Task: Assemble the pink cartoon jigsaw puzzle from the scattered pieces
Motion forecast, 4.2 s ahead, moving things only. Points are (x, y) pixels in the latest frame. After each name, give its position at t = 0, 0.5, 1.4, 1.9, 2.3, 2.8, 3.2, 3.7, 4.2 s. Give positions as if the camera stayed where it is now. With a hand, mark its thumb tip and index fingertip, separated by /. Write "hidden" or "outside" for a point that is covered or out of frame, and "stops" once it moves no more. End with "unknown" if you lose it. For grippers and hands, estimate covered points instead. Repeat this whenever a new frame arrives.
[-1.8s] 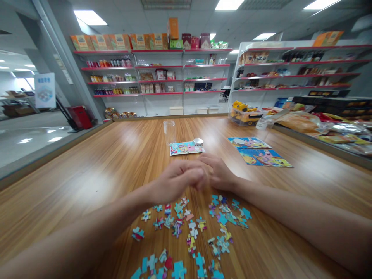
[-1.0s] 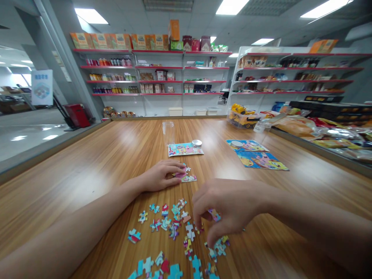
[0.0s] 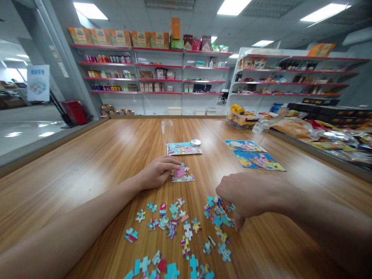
whitish puzzle piece: (188, 230) (188, 230) (188, 230) (188, 227) (186, 195) (190, 172) (189, 175) (188, 175) (187, 172)
left hand: (172, 168)/(184, 171) (173, 172)/(183, 177) stops
right hand: (240, 230)/(235, 209) (228, 212)/(223, 203) (190, 216)/(188, 216) (192, 241)/(186, 234) (186, 196)/(183, 197) (197, 175)/(189, 174) (192, 178)/(191, 181) (191, 179)/(191, 183) (191, 177)/(187, 178)

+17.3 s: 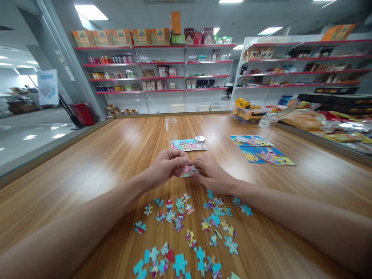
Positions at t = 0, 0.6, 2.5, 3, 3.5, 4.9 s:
left hand: (194, 163)/(186, 170) (183, 166)/(179, 170) (183, 171)/(185, 170) (183, 171)/(185, 170) (184, 170)/(185, 170) (179, 166)/(185, 167)

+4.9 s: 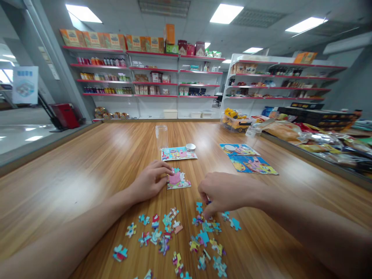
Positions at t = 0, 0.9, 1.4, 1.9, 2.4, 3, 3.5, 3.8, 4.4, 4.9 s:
partly assembled pink puzzle: (178, 179) (178, 179) (178, 179) (178, 179) (178, 179) (183, 185) stops
pastel multicolored puzzle piece: (205, 214) (205, 214) (205, 214) (204, 216) (190, 177) (190, 169) (186, 174) stops
left hand: (168, 176)/(175, 177) (173, 182)/(180, 183) (173, 182)/(181, 184) (173, 182)/(181, 184) (172, 182)/(181, 184) (177, 187)/(185, 183) stops
right hand: (207, 216)/(213, 207) (207, 214)/(212, 213) (209, 217)/(212, 213) (208, 218)/(209, 215) (194, 181)/(191, 182) (190, 169)/(186, 169) (189, 172)/(185, 174) (188, 172)/(185, 175) (185, 173)/(185, 172) (186, 170)/(184, 171)

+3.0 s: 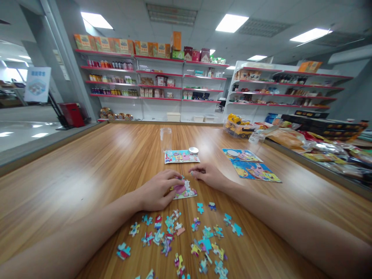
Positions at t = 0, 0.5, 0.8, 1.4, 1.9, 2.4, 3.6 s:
pastel multicolored puzzle piece: (191, 173) (188, 178) (187, 180) (186, 180) (187, 178) (188, 179) (187, 183)

